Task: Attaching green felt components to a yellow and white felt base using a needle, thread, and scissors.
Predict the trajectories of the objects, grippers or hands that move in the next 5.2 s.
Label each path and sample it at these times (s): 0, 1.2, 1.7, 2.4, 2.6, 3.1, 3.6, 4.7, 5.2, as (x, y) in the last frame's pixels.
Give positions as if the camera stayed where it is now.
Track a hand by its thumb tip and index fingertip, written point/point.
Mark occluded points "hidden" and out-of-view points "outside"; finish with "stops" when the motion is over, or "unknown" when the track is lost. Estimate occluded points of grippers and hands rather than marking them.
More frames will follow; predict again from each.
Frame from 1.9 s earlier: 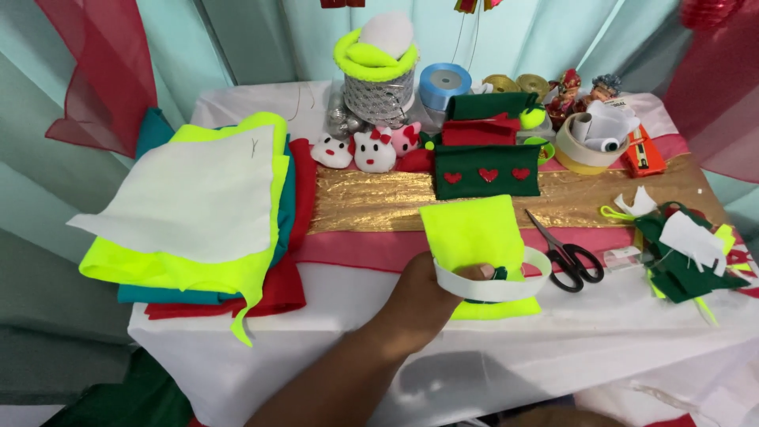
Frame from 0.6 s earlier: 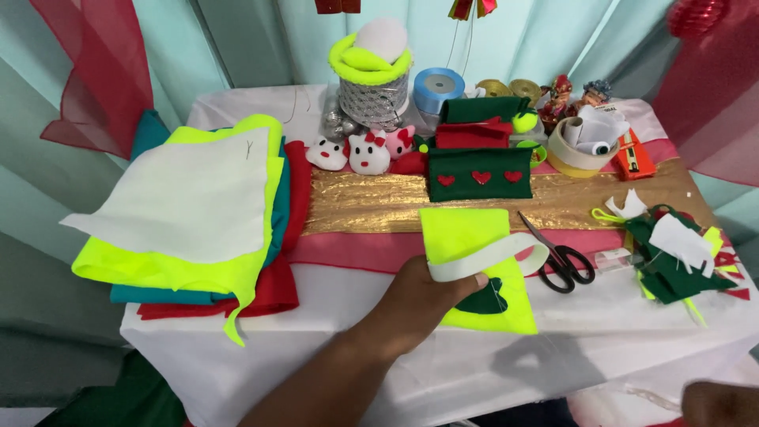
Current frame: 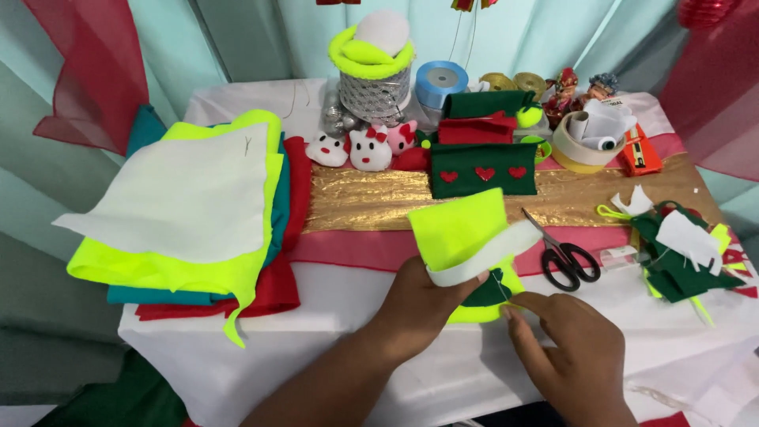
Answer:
sewing needle with white thread: (508, 302) (533, 398) (548, 392) (564, 384) (603, 380) (551, 334) (519, 331) hidden hidden
right hand: (511, 317)/(513, 299) (530, 406)/(538, 399) (546, 421)/(539, 407) (578, 392)/(564, 378) (625, 382)/(602, 375) (561, 343)/(557, 339) (524, 332)/(518, 308) unknown

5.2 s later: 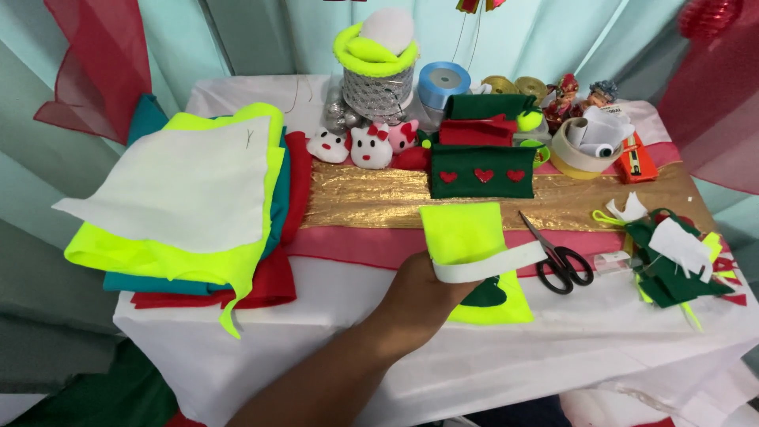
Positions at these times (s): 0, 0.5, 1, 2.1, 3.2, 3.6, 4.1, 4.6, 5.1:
neon yellow felt pouch with white strap and green patch: (473, 261) (478, 262) (489, 274) (499, 258) (476, 256) (477, 256) (480, 254) (484, 252) (487, 255)
sewing needle with white thread: hidden hidden (521, 297) hidden (474, 327) (474, 329) (477, 335) (501, 295) (507, 297)
left hand: (493, 269)/(497, 257) (495, 282)/(492, 254) (484, 311)/(495, 289) (512, 326)/(514, 267) (474, 277)/(482, 261) (482, 282)/(487, 253) (478, 260)/(478, 247) (484, 267)/(479, 244) (487, 271)/(483, 246)

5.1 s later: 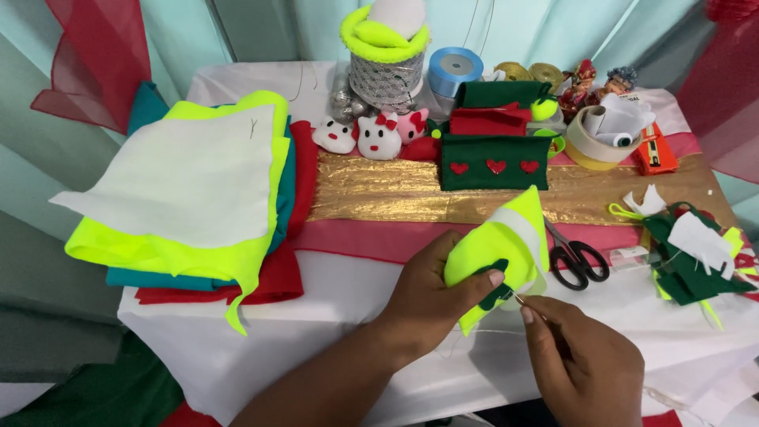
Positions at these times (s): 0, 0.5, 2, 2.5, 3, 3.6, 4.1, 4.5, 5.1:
sewing needle with white thread: (518, 300) (514, 299) (514, 299) (518, 299) (511, 294) (504, 294) (503, 297) stops
left hand: (498, 274)/(493, 247) (502, 278)/(490, 262) (504, 283)/(485, 276) (513, 299)/(496, 283) (507, 282)/(490, 272) (493, 271)/(487, 238) (497, 276)/(491, 253) (499, 279)/(490, 260) (502, 281)/(493, 260)
right hand: (531, 317)/(525, 301) (527, 315)/(519, 300) (530, 316)/(520, 302) (527, 315)/(520, 301) (523, 307)/(514, 296) (517, 305)/(506, 299) stops

